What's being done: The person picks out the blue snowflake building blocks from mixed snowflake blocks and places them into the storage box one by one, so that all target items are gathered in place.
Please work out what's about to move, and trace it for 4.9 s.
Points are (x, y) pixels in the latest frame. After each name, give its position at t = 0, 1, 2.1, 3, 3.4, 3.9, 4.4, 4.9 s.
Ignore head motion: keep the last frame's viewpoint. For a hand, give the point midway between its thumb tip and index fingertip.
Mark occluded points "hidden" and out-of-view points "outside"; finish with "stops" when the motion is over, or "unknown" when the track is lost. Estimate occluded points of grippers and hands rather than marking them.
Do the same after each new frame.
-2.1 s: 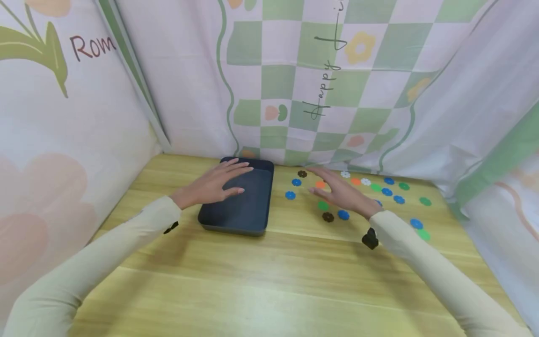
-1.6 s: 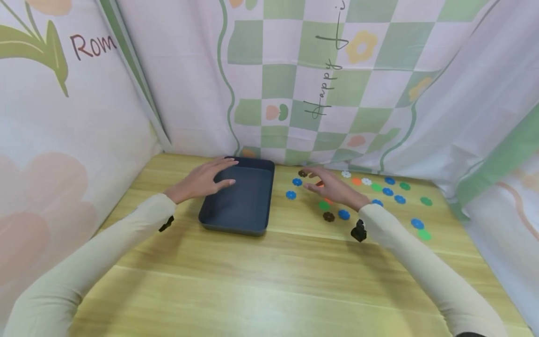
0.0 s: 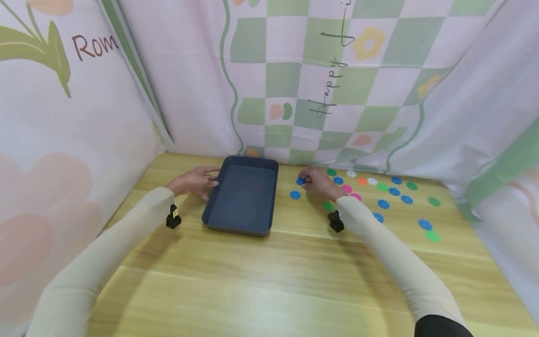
blue snowflake block: (301, 182) (301, 183) (294, 177) (265, 171) (250, 172) (239, 173) (243, 176) (243, 176)
right hand: (312, 183) (312, 183) (309, 173) (283, 169) (268, 170) (256, 173) (258, 171) (281, 160)

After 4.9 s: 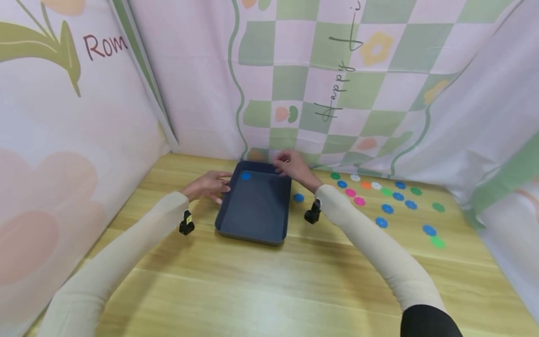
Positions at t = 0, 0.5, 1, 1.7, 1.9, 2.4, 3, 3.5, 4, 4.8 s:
dark gray storage tray: (255, 202) (257, 203) (258, 203) (257, 203) (258, 204) (258, 203) (263, 205) (268, 206) stops
blue snowflake block: (298, 198) (298, 198) (298, 198) (299, 198) (299, 199) (301, 200) (311, 191) (312, 181) (292, 177) (258, 185)
left hand: (242, 182) (243, 182) (243, 182) (243, 183) (243, 183) (244, 184) (250, 185) (253, 185) stops
right hand: (285, 163) (311, 177) (312, 194) (311, 200) (313, 201) (317, 200) (327, 191) (327, 180) (308, 174) (274, 184)

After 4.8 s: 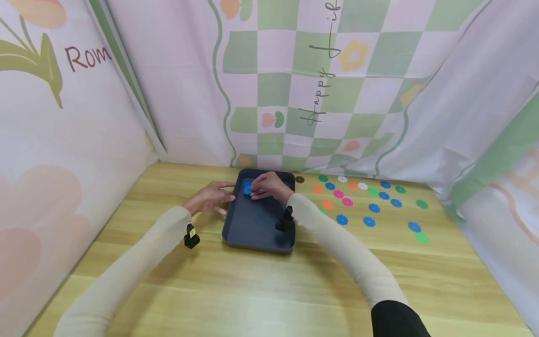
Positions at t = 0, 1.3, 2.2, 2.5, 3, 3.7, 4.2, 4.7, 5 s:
right hand: (263, 188) (260, 191) (279, 173) (297, 174) (320, 179) (346, 180) (343, 183) (339, 187) (339, 187)

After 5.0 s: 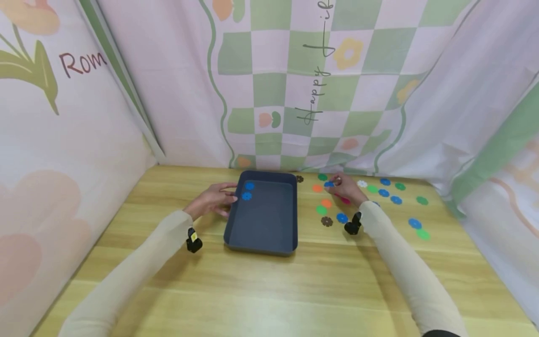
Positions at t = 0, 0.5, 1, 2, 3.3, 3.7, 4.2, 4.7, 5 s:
blue snowflake block: (328, 185) (329, 185) (329, 184) (318, 177) (268, 187) (251, 198) (245, 205) stops
right hand: (338, 186) (339, 185) (340, 185) (330, 176) (282, 184) (265, 195) (259, 202) (256, 205) (266, 196)

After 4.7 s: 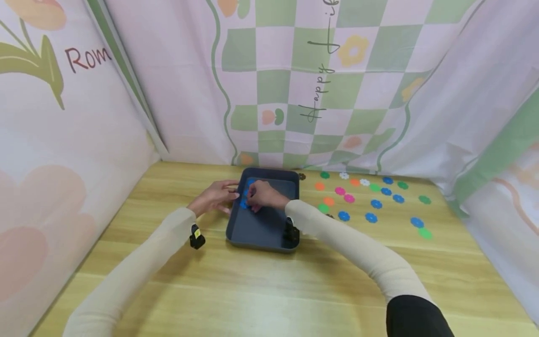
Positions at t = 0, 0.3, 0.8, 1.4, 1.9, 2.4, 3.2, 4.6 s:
right hand: (259, 202) (269, 194) (297, 180) (330, 183) (347, 194) (352, 213) (355, 217) (353, 208)

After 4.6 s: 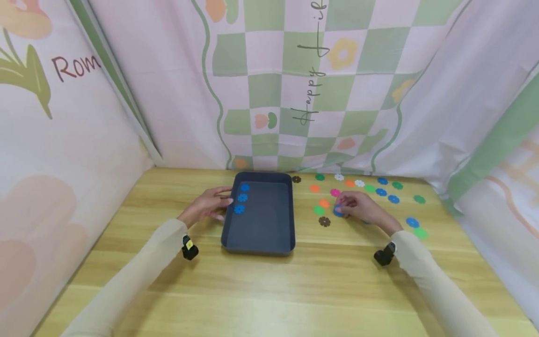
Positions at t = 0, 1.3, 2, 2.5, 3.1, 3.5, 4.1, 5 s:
blue snowflake block: (339, 211) (293, 194) (262, 206) (248, 215) (240, 219) stops
right hand: (348, 209) (308, 193) (276, 204) (263, 211) (255, 216) (252, 217) (261, 206) (299, 189)

